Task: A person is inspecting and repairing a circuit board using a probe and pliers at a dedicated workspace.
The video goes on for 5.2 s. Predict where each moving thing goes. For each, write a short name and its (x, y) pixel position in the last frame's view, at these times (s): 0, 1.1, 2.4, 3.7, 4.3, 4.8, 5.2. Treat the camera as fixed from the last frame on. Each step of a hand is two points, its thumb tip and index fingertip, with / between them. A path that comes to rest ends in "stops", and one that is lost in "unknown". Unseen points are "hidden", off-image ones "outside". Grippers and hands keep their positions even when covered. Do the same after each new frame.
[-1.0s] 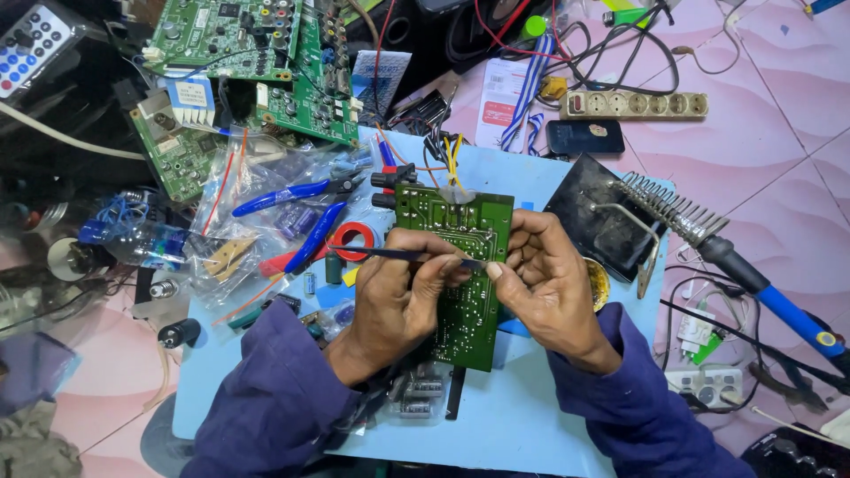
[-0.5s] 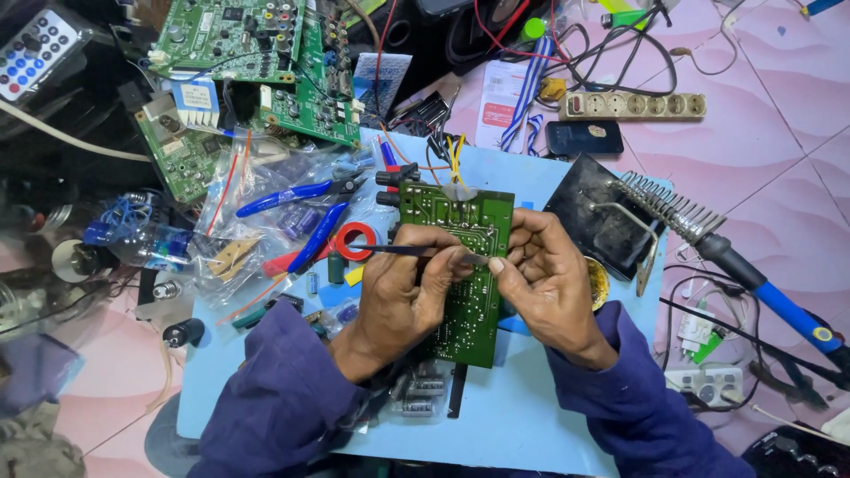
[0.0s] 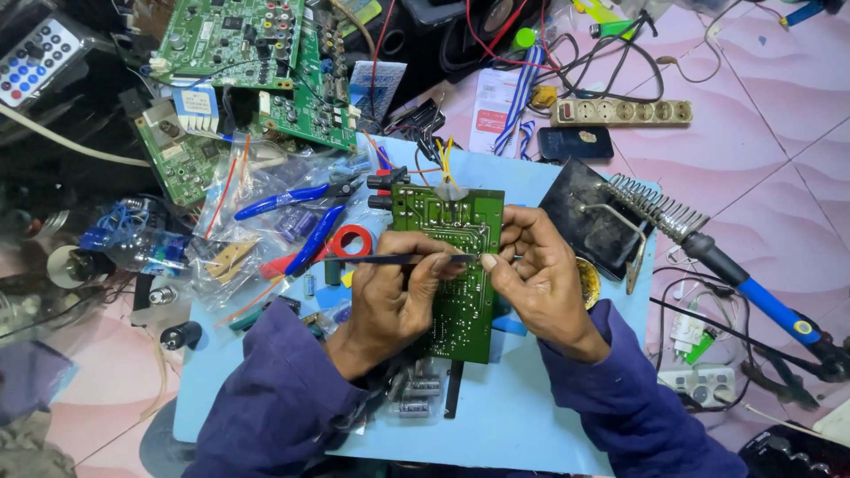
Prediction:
green circuit board with wires: (448, 271) (449, 273) (449, 274) (456, 270) (437, 260) stops
black tweezers: (405, 259) (422, 287) (391, 246) (334, 222) (322, 212) (324, 213) (329, 216)
left hand: (438, 253)/(443, 251) (463, 275)/(461, 267) (434, 241)/(435, 239) (407, 225)/(358, 219) (399, 219)/(340, 172) stops
right hand: (490, 256)/(496, 215) (492, 264)/(498, 222) (498, 249)/(495, 210) (515, 244)/(514, 198) (485, 249)/(485, 237) (487, 246)/(483, 239) (485, 259)/(506, 226)

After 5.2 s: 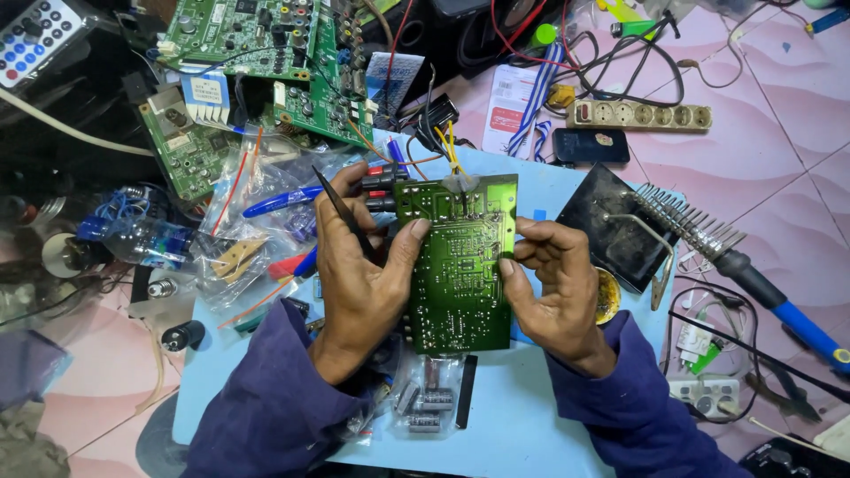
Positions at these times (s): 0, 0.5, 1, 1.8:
black tweezers: (347, 218) (428, 272) (450, 283) (439, 267)
left hand: (420, 224)/(361, 169) (457, 260)/(442, 260) (477, 262)/(486, 256) (471, 257)/(473, 250)
right hand: (506, 267)/(530, 234) (508, 274)/(531, 227) (502, 280)/(523, 237) (503, 257)/(481, 234)

